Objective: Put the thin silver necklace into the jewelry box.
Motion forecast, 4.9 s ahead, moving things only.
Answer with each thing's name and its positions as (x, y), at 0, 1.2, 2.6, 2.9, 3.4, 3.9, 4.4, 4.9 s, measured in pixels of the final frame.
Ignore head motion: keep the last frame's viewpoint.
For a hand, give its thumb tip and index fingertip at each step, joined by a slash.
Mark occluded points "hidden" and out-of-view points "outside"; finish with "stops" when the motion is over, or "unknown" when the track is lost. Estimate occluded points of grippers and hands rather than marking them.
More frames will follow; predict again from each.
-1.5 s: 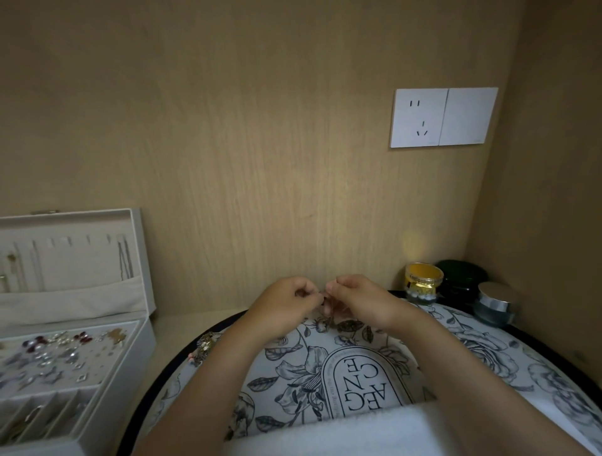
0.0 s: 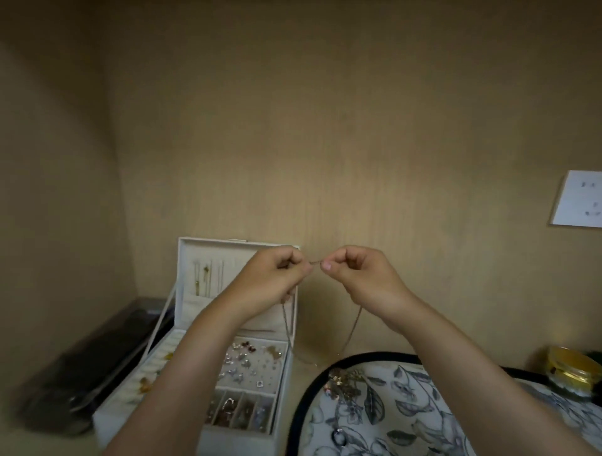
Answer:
thin silver necklace: (316, 263) (229, 277) (228, 294) (236, 293) (236, 291) (232, 289) (232, 291) (229, 283)
left hand: (309, 265)/(306, 277) (226, 275)/(221, 283) (225, 299)/(237, 293) (233, 300)/(242, 295) (239, 295)/(242, 301) (222, 292)/(227, 286) (223, 299)/(227, 297) (225, 303)/(227, 299)
right hand: (323, 262)/(322, 268) (241, 272)/(242, 278) (230, 285)/(225, 300) (234, 286)/(230, 295) (243, 291)/(238, 306) (236, 285)/(234, 298) (233, 274)/(230, 276) (229, 301)/(227, 301)

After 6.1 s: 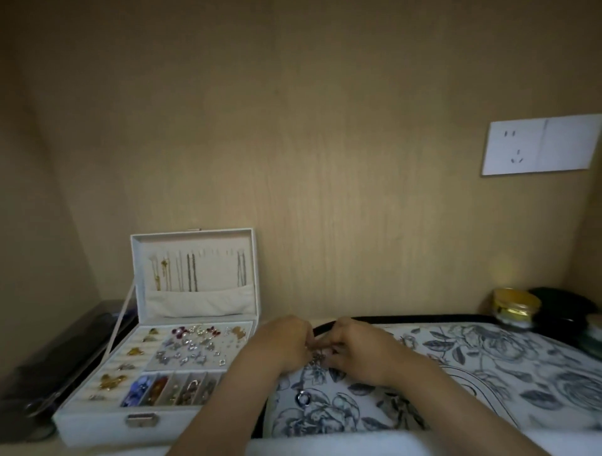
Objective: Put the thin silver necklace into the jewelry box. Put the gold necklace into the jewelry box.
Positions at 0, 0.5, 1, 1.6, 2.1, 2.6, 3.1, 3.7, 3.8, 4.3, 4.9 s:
tangled bunch of gold and silver necklaces: (315, 358) (324, 359) (344, 344) (336, 344) (345, 349) (338, 348) (329, 383) (332, 386) (329, 383) (353, 371) (334, 358)
left hand: (316, 350)/(313, 346) (315, 346)/(324, 342) (346, 340)/(348, 328) (330, 322)/(342, 320) (340, 311)/(341, 301) (329, 309)/(335, 307) (306, 351)/(312, 341) (330, 378)/(326, 372) (321, 365)/(323, 364) (345, 368)/(347, 363) (345, 337)/(343, 342)
right hand: (323, 360)/(311, 348) (333, 358)/(329, 353) (348, 331)/(347, 335) (343, 330)/(348, 339) (337, 341)/(333, 342) (342, 345)/(338, 347) (343, 356)/(334, 354) (338, 369)/(344, 366) (346, 379)/(348, 370) (363, 367)/(363, 371) (358, 302)/(361, 311)

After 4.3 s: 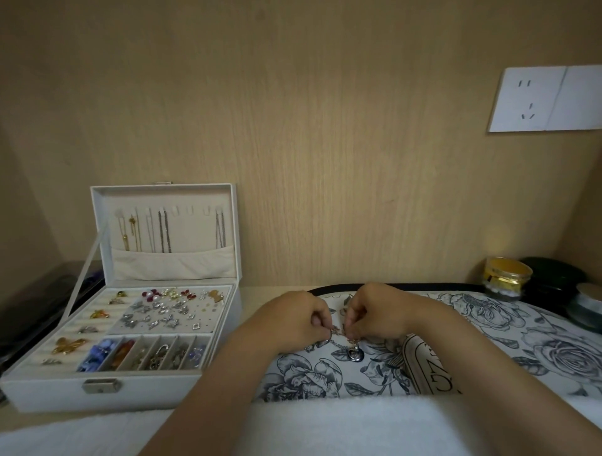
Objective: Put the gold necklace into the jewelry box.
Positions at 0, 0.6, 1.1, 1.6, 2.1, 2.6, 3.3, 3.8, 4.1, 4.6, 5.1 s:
tangled bunch of gold and silver necklaces: (339, 337) (318, 323) (320, 323) (319, 316) (325, 312) (331, 309) (323, 314) (319, 314) (321, 312) (322, 306) (308, 320)
left hand: (330, 334)/(332, 329) (331, 303)/(329, 308) (322, 291)/(329, 299) (317, 278)/(318, 297) (327, 284)/(324, 285) (330, 283)/(333, 287) (315, 283)/(316, 290) (313, 281)/(314, 288) (302, 275)/(310, 282) (299, 275)/(308, 275) (294, 281)/(298, 290)
right hand: (348, 334)/(349, 338) (347, 267)/(349, 275) (345, 293)/(338, 288) (328, 288)/(323, 292) (327, 276)/(337, 295) (333, 269)/(330, 288) (325, 280)/(325, 292) (322, 292)/(334, 302) (328, 294)/(351, 307) (347, 260)/(345, 267) (322, 327)/(321, 315)

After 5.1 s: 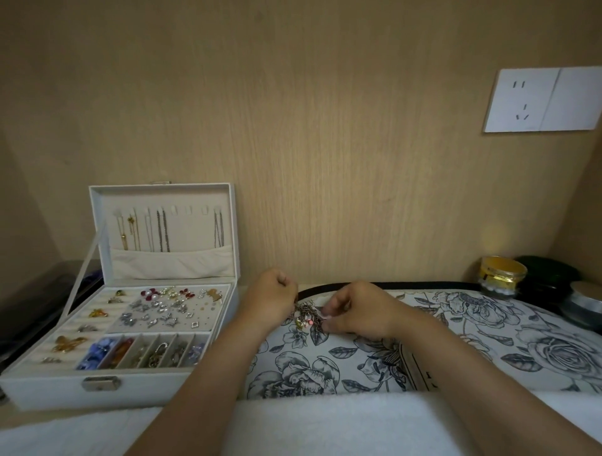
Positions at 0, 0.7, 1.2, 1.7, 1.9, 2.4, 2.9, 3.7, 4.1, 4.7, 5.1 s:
tangled bunch of gold and silver necklaces: (307, 318) (341, 313) (345, 305) (350, 315) (344, 312) (340, 319) (338, 318) (348, 319) (342, 322) (341, 320) (341, 312)
left hand: (292, 280)/(297, 289) (335, 301)/(338, 291) (331, 294)/(335, 299) (347, 300)/(347, 296) (342, 300)/(343, 299) (341, 301)/(341, 299) (337, 295)/(341, 292) (345, 290)/(334, 316) (321, 301)/(322, 290) (320, 331)/(331, 327) (300, 332)/(315, 332)
right hand: (321, 325)/(319, 313) (361, 311)/(349, 303) (351, 286)/(348, 297) (349, 293)/(339, 294) (351, 296)/(347, 291) (342, 299)/(341, 298) (342, 296)/(340, 297) (347, 289)/(358, 302) (360, 297)/(357, 301) (348, 309)/(352, 318) (361, 258)/(358, 286)

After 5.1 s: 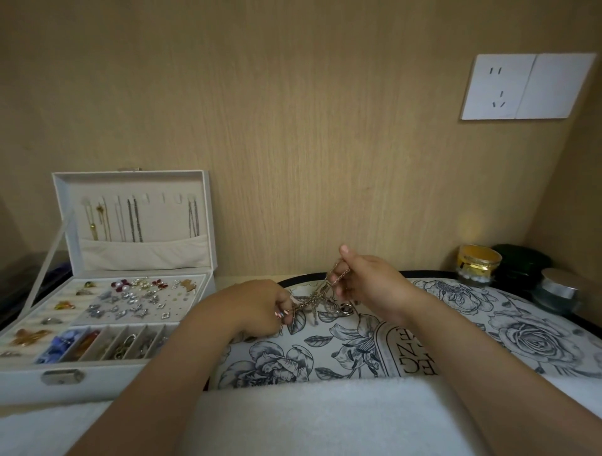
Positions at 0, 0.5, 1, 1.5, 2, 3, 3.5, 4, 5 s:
tangled bunch of gold and silver necklaces: (317, 301) (323, 312) (317, 309) (317, 305) (311, 307) (313, 308) (315, 311) (321, 311) (316, 310)
left hand: (276, 321)/(292, 322) (330, 303)/(323, 291) (312, 295)/(310, 301) (306, 285)/(314, 300) (304, 267)/(309, 293) (307, 275)/(312, 286) (309, 286)/(309, 279) (315, 292)/(317, 289) (307, 282)/(312, 288)
right hand: (337, 247)/(334, 275) (331, 248)/(331, 258) (342, 258)/(361, 263) (327, 276)/(326, 274) (312, 292)/(311, 293) (313, 283)/(311, 293) (313, 295)/(312, 298) (317, 289)/(312, 291) (314, 284)/(329, 303)

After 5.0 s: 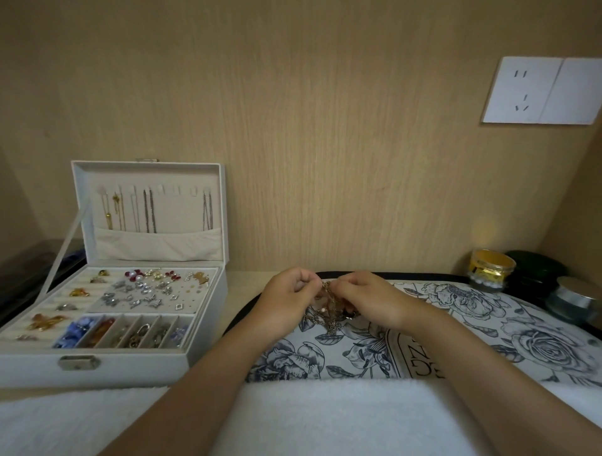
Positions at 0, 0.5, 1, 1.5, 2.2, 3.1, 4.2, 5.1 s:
tangled bunch of gold and silver necklaces: (328, 308) (330, 300) (332, 305) (326, 309) (321, 293) (327, 305) (319, 306) (314, 315)
left hand: (319, 280)/(325, 286) (316, 279)/(317, 270) (332, 283)/(330, 284) (333, 277)/(331, 293) (314, 259)/(300, 281) (319, 264)/(321, 274) (317, 265)/(328, 279) (287, 280)/(287, 284)
right hand: (327, 282)/(342, 301) (337, 258)/(342, 277) (333, 262)/(327, 277) (328, 281)/(342, 278) (355, 244)/(353, 247) (327, 279)/(325, 287) (354, 246)/(370, 258) (337, 285)/(333, 265)

